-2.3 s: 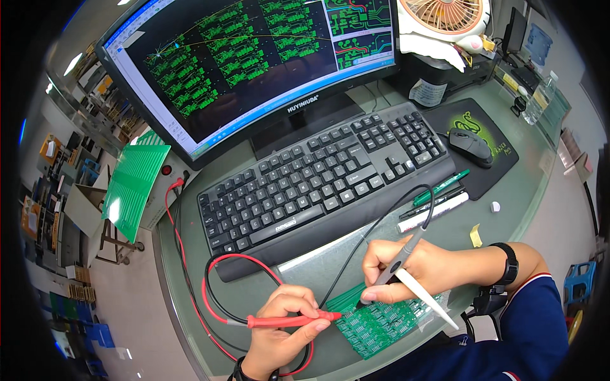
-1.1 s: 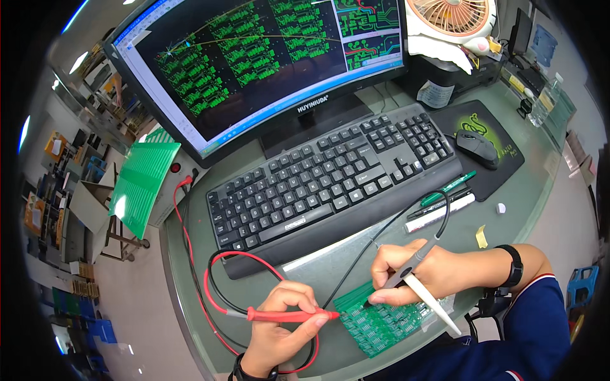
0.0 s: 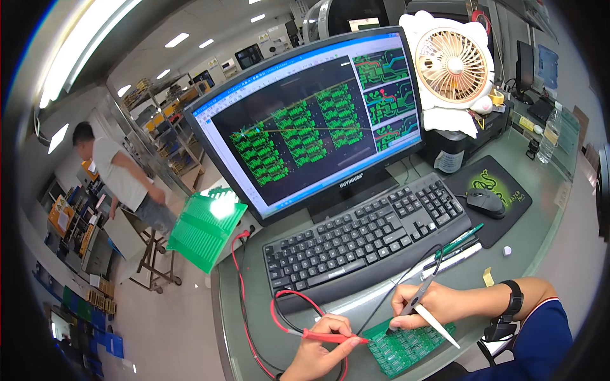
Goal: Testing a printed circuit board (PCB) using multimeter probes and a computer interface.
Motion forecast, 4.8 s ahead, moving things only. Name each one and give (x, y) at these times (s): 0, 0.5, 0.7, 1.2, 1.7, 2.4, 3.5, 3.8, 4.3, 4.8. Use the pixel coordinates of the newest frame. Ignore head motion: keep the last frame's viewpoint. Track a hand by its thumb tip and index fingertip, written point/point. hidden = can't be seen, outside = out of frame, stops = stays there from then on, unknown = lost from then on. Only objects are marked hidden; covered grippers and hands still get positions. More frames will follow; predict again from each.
grey multimeter probe: (411, 305) (416, 301) (417, 303) (417, 303) (418, 303) (417, 302) (417, 302) (416, 248) (428, 215) (408, 272)
white-handled scraper knife: (432, 321) (434, 321) (435, 321) (435, 321) (435, 321) (435, 321) (434, 320) (449, 273) (444, 246) (444, 289)
right hand: (394, 327)/(401, 314) (394, 326)/(404, 313) (396, 327)/(404, 314) (395, 328)/(403, 314) (397, 329)/(404, 314) (396, 328)/(403, 313) (397, 326)/(404, 313) (412, 268)/(419, 264) (438, 227)/(442, 220) (404, 293)/(404, 292)

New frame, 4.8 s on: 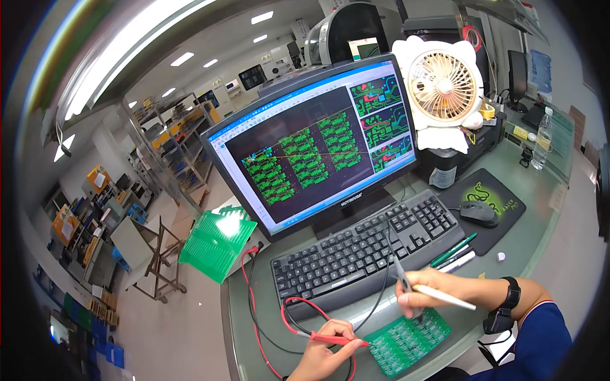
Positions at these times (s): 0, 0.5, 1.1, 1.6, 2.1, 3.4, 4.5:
grey multimeter probe: (404, 281) (408, 317) (409, 308) (412, 312) (412, 316) stops
white-handled scraper knife: (438, 295) (433, 321) (435, 318) (434, 323) (429, 323) (430, 323) (429, 329)
right hand: (401, 300)/(401, 300) (397, 336)/(402, 325) (394, 330)/(402, 319) (395, 333)/(402, 321) stops

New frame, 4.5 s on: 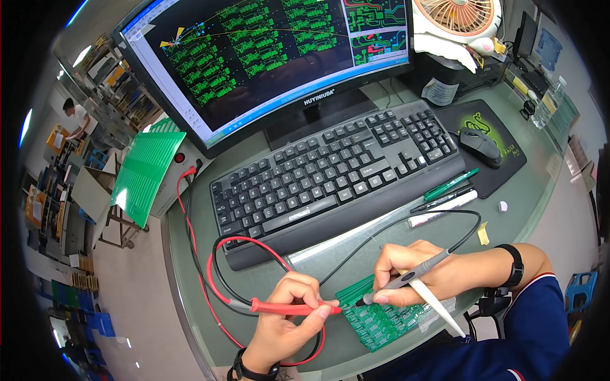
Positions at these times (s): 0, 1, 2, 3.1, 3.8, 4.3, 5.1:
red multimeter probe: (295, 310) (296, 311) (291, 307) (317, 300) (324, 302) (328, 299) (290, 300)
white-handled scraper knife: (428, 295) (429, 296) (427, 291) (428, 286) (428, 284) (433, 283) (429, 301)
left hand: (327, 308)/(314, 302) (329, 309)/(316, 303) (324, 306)/(311, 302) (344, 300)/(332, 300) (348, 300)/(337, 302) (352, 300)/(341, 300) (323, 301)/(310, 296)
right hand: (380, 304)/(385, 280) (380, 305)/(386, 282) (376, 299)/(383, 279) (381, 296)/(390, 273) (381, 290)/(390, 270) (386, 289)/(389, 275) (379, 308)/(382, 290)

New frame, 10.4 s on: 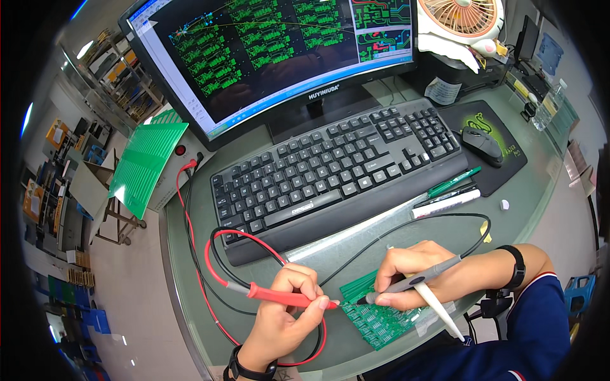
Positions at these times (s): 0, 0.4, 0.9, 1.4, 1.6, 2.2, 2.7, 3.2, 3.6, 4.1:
red multimeter probe: (291, 299) (292, 299) (296, 301) (245, 273) (234, 264) (227, 264) (234, 262) (243, 267) (265, 276) (295, 295)
grey multimeter probe: (414, 280) (414, 281) (422, 277) (407, 221) (418, 180) (415, 116) (417, 138) (411, 174) (403, 222) (403, 257)
white-handled scraper knife: (431, 300) (432, 300) (439, 296) (461, 259) (460, 231) (435, 166) (433, 176) (449, 205) (448, 243) (438, 279)
left hand: (326, 301)/(312, 294) (326, 301)/(311, 295) (330, 305)/(315, 297) (266, 266)/(263, 269) (246, 252)/(249, 260) (233, 252)/(234, 256) (244, 252)/(245, 257) (259, 260)/(255, 259) (289, 275)/(274, 268) (327, 301)/(314, 292)
right hand: (383, 308)/(386, 287) (384, 308)/(387, 291) (387, 306)/(395, 290) (406, 252)/(414, 249) (415, 203)/(422, 205) (425, 138)/(432, 134) (423, 157)/(431, 155) (406, 196)/(410, 204) (392, 241)/(392, 240) (385, 280)/(389, 268)

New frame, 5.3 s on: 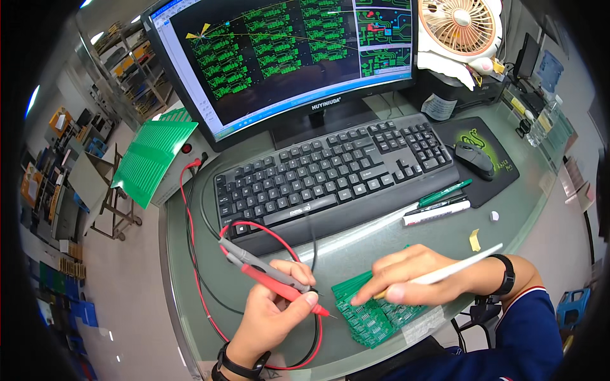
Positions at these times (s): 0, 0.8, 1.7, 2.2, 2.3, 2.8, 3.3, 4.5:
white-handled scraper knife: (439, 274) (415, 289) (414, 291) (412, 293) (413, 288) (414, 289) (413, 290) (434, 178)
right hand: (387, 302)/(361, 295) (373, 312)/(373, 300) (373, 313)/(374, 300) (373, 314)/(372, 300) (373, 313)/(372, 300) (374, 313)/(375, 299) (375, 313)/(374, 300) (422, 167)/(424, 162)

